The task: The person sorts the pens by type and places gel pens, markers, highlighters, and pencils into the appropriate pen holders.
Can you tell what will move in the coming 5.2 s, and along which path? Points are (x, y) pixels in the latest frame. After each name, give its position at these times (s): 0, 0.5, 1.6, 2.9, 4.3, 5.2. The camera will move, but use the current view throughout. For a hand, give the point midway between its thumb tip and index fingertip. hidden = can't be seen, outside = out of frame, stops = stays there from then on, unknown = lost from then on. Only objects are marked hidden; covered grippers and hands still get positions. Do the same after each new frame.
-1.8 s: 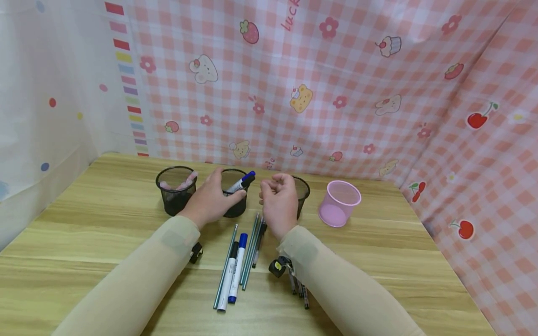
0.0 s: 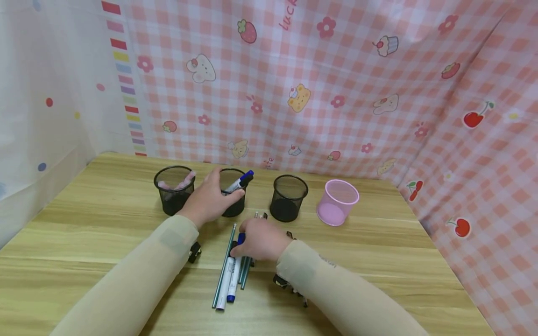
white marker with blue cap: (236, 267) (236, 267) (243, 268) (250, 252) (250, 214) (260, 191)
right hand: (236, 240) (235, 240) (242, 247) (247, 223) (260, 191) (277, 177)

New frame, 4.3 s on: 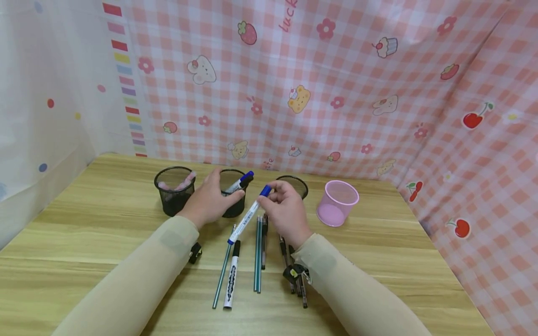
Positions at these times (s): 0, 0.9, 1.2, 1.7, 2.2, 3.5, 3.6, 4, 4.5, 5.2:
white marker with blue cap: (250, 215) (260, 191) (262, 186) (267, 178) (265, 179) (238, 185) stops
right hand: (260, 191) (277, 177) (282, 174) (287, 170) (283, 172) (260, 179) (259, 179) (250, 192) (234, 240) (236, 251)

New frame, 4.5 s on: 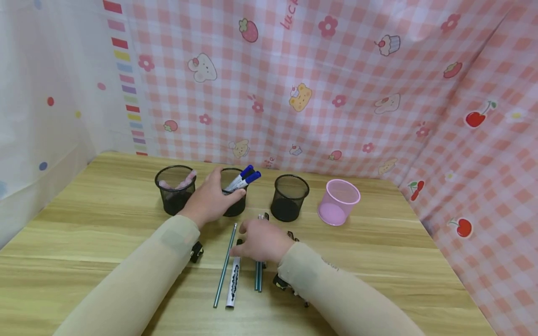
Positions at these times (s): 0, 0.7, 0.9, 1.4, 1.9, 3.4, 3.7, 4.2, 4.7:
white marker with black cap: (235, 273) (240, 274) (239, 273) (240, 273) (240, 272) (269, 182) (273, 176) (270, 176) (267, 178)
right hand: (235, 239) (237, 250) (238, 253) (237, 253) (236, 246) (287, 171) (290, 168) (287, 169) (282, 170)

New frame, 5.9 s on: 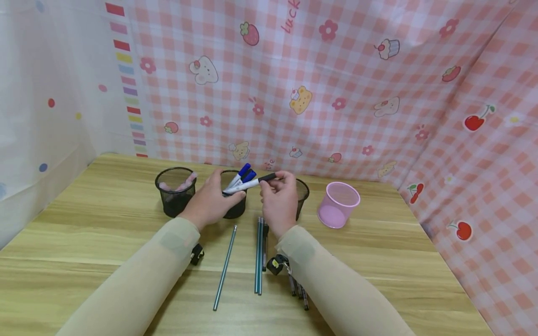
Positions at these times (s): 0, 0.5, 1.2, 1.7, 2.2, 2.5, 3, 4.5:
white marker with black cap: (249, 185) (244, 186) (237, 189) stops
right hand: (267, 177) (261, 179) (255, 181) (255, 179) (257, 178) (257, 179) (264, 179) (296, 175)

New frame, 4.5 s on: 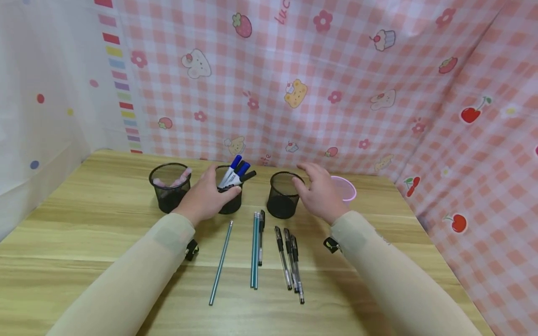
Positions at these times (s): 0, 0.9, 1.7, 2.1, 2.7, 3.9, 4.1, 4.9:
left hand: (230, 173) (229, 173) (229, 174) (229, 173) (232, 201) (232, 230) (231, 227) (238, 218)
right hand: (292, 170) (307, 169) (285, 181) (282, 183) unknown

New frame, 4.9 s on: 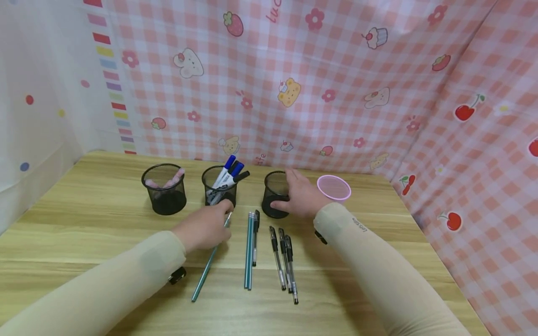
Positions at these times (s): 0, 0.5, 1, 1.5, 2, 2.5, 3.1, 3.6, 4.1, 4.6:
teal striped pencil: (213, 255) (238, 211) (236, 165) (252, 174) (266, 184) (276, 192) stops
teal striped pencil: (247, 250) (247, 250) (247, 250) (247, 250) (247, 250) (247, 250) (247, 250) (248, 250) (244, 251) (234, 251)
left hand: (232, 218) (234, 173) (214, 151) (233, 160) (245, 169) (250, 178) (247, 218) (251, 218) (250, 218) (243, 219)

